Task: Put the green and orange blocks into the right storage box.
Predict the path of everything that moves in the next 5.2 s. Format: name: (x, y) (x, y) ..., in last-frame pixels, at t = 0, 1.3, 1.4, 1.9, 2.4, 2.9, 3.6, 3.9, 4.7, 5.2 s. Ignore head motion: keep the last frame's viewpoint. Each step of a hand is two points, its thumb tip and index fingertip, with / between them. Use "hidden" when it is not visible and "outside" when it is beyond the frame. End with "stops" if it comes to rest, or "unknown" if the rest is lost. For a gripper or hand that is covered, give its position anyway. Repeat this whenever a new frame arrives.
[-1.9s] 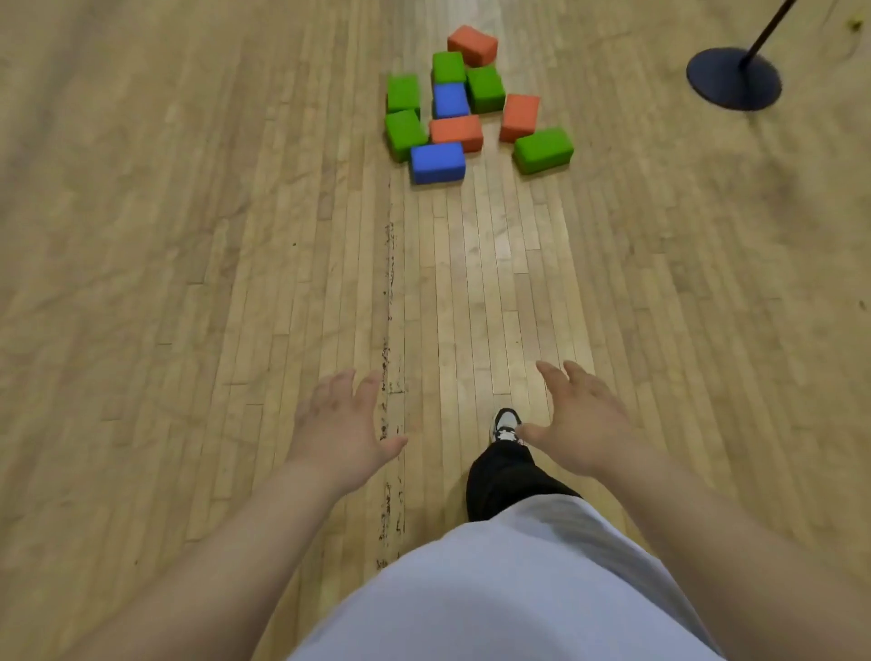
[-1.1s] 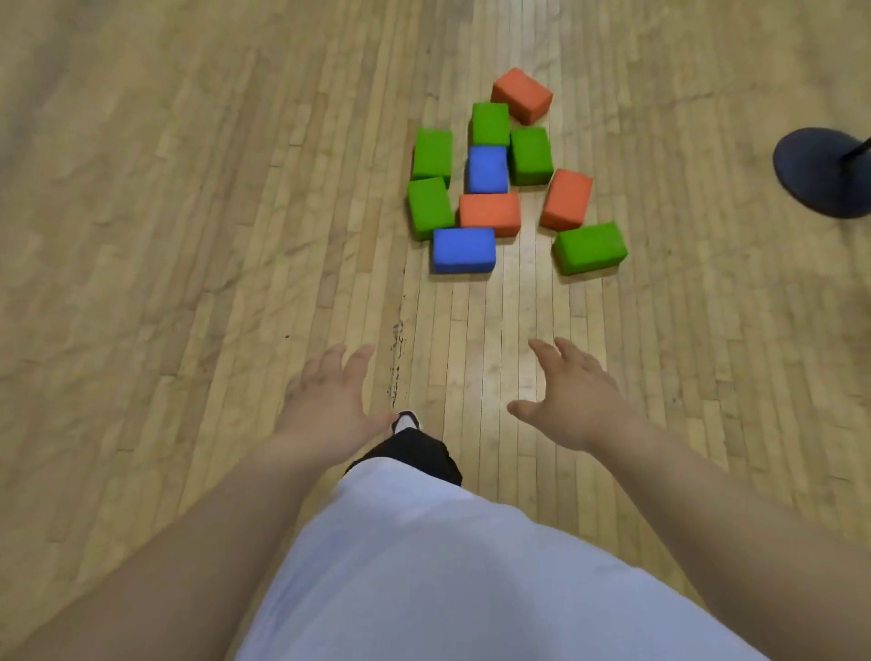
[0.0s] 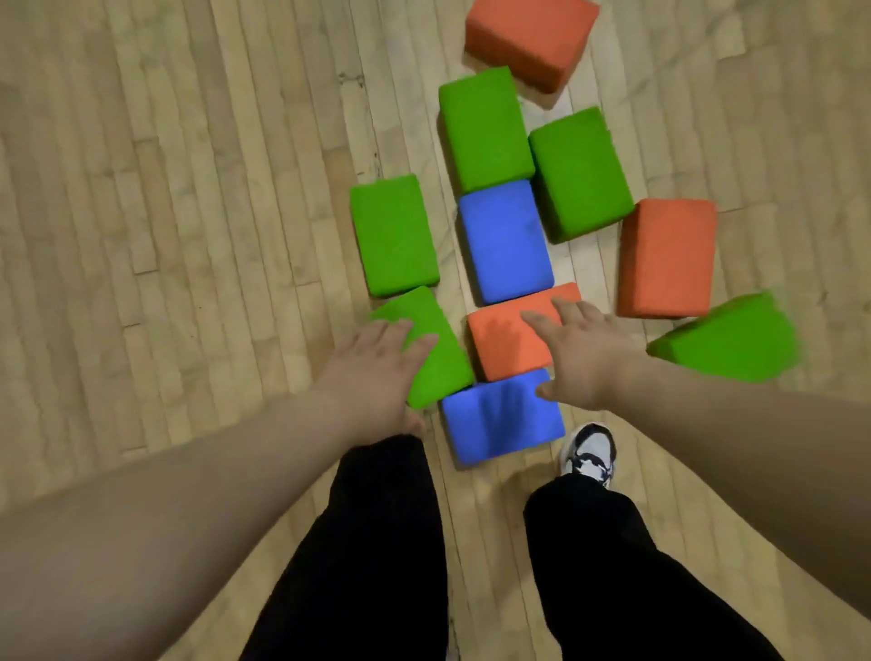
green foam block: (425, 346) (403, 396) (392, 405) (403, 659) hidden hidden hidden hidden hidden hidden
orange foam block: (520, 333) (530, 379) (531, 396) outside hidden hidden hidden hidden hidden hidden
left hand: (428, 424)/(433, 327) (393, 403)/(402, 355) (389, 414)/(393, 363) outside/(426, 529) unknown
right hand: (534, 389)/(527, 303) (497, 396)/(473, 351) (494, 406)/(476, 353) outside unknown

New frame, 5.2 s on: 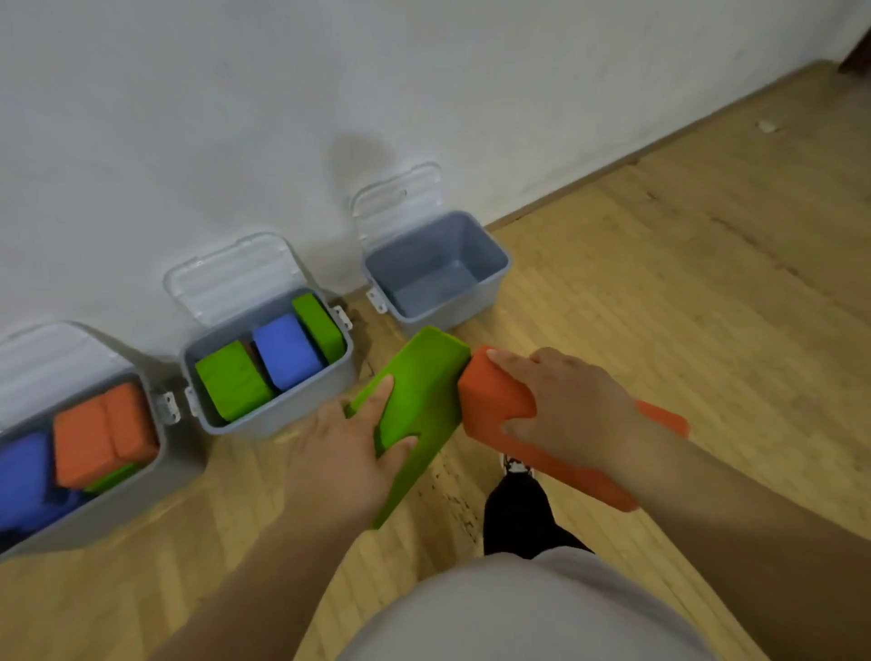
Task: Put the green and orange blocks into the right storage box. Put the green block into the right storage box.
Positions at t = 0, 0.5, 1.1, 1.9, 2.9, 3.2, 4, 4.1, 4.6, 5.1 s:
green foam block: (414, 412) (402, 271) (377, 207) (395, 282) (454, 275) (454, 275) (454, 275) (454, 275) hidden hidden
orange foam block: (558, 428) (500, 213) (445, 173) (411, 267) (411, 267) (411, 267) hidden hidden hidden hidden
left hand: (415, 423)/(381, 361) (407, 244)/(372, 216) (372, 163)/(354, 161) (387, 256)/(368, 256) (425, 267)/(408, 257) (418, 232)/(405, 214) (510, 297)/(549, 272) (547, 363)/(595, 337) outside outside
right hand: (499, 419)/(490, 339) (463, 221)/(444, 178) (434, 171)/(440, 146) (412, 274)/(412, 270) (457, 260)/(459, 249) (454, 228)/(466, 215) (549, 402)/(610, 437) (570, 492)/(640, 548) outside outside

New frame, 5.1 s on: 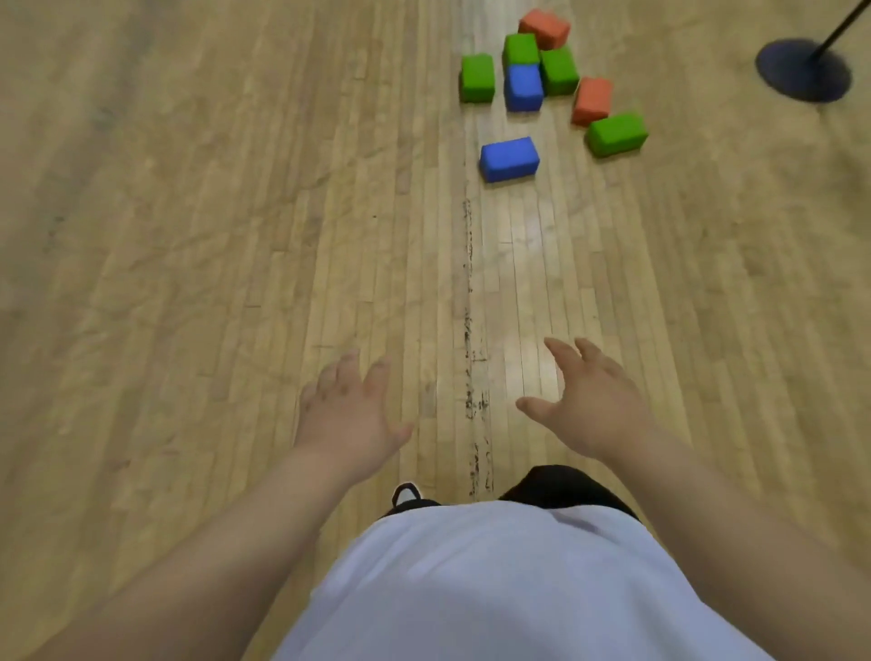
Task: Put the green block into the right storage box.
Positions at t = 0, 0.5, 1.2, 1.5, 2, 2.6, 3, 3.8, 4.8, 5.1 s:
green foam block: (476, 78) (476, 78) (476, 78) (476, 78) (476, 78) (476, 78) (477, 77) (477, 38) outside outside
green foam block: (520, 49) (520, 49) (520, 49) (520, 49) (520, 49) (520, 49) (517, 52) (507, 25) outside outside
left hand: (415, 415)/(382, 351) (509, 212)/(479, 178) outside outside outside outside (484, 71)/(468, 60) (481, 33)/(459, 22) outside outside
right hand: (517, 397)/(551, 334) (579, 195)/(598, 161) outside outside outside outside (506, 55)/(496, 41) (502, 16)/(489, 13) outside outside

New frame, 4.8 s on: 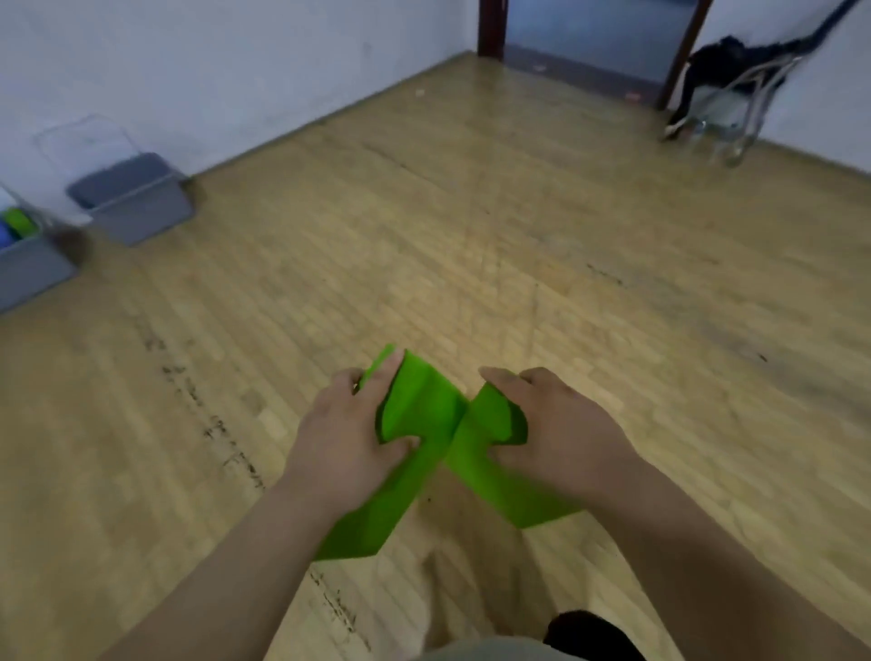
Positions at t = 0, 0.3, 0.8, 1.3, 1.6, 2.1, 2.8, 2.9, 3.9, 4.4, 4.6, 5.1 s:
green foam block: (392, 452) (404, 330) (286, 244) (145, 156) (145, 127) (99, 85) (25, 67) (17, 65) (27, 129) (59, 172) (73, 164) (142, 171)
green foam block: (506, 461) (500, 318) (367, 236) (232, 163) (221, 137) (169, 98) (107, 88) (102, 91) (118, 157) (123, 214) stops
left hand: (421, 432)/(391, 339) (423, 306)/(378, 228) (288, 222)/(221, 163) (142, 135)/(73, 86) (140, 113)/(78, 76) (92, 76)/(36, 49) (26, 65)/outside (19, 66)/outside (30, 132)/(5, 130) (60, 176)/(38, 176) (71, 165)/(53, 169) (130, 173)/(118, 177)
right hand: (489, 447)/(483, 360) (491, 303)/(472, 235) (350, 211)/(320, 162) (200, 127)/(178, 87) (194, 104)/(168, 74) (140, 62)/(114, 38) (75, 57)/(60, 38) (71, 59)/(55, 44) (83, 129)/(80, 128) (97, 188)/(100, 187) (98, 174)/(102, 177) (145, 168)/(150, 162)

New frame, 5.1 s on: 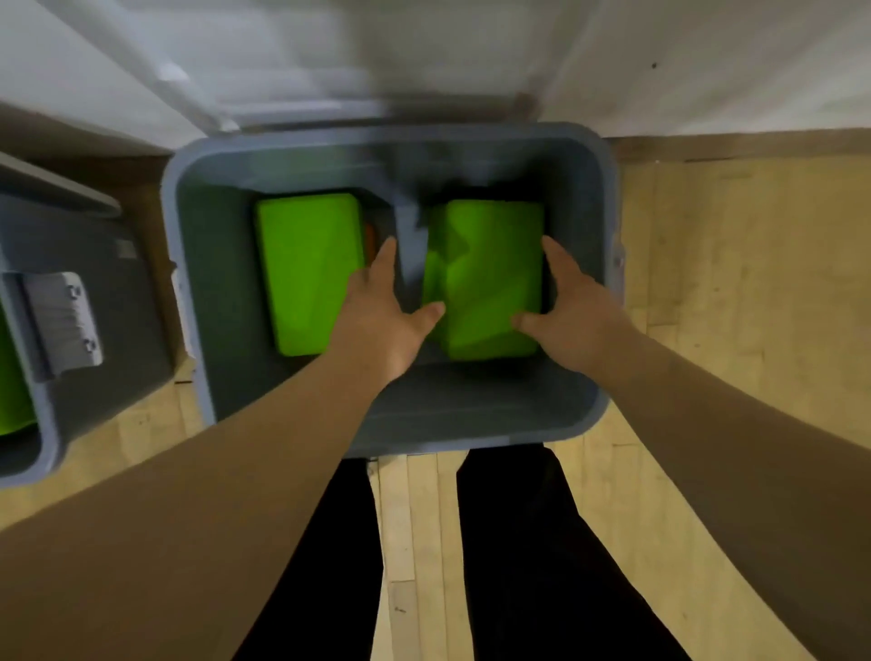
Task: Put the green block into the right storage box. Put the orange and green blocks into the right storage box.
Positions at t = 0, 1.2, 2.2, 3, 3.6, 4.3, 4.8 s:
green foam block: (487, 279) (465, 361) stops

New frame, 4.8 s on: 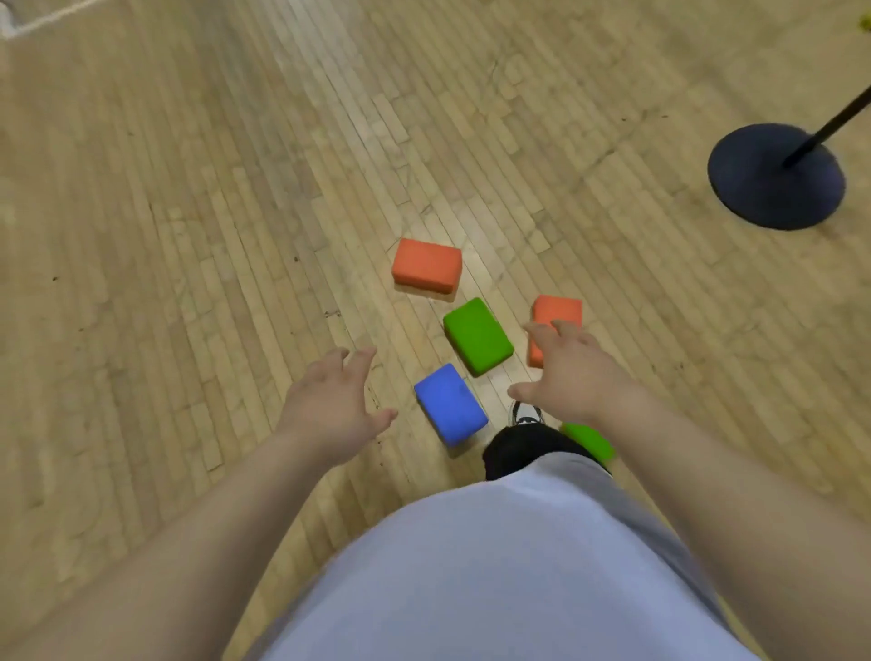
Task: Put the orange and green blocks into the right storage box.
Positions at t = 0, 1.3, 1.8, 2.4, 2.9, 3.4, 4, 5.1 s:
orange foam block: (427, 266) (431, 264) (430, 274) (552, 358) outside hidden hidden hidden
green foam block: (478, 335) (470, 330) (465, 339) (578, 420) outside hidden hidden hidden
left hand: (397, 402)/(367, 338) (448, 277)/(454, 247) (442, 276)/(453, 254) (569, 380)/(614, 360) outside unknown
right hand: (510, 387)/(529, 318) (453, 310)/(474, 290) (451, 309)/(477, 296) (570, 413)/(614, 442) outside unknown

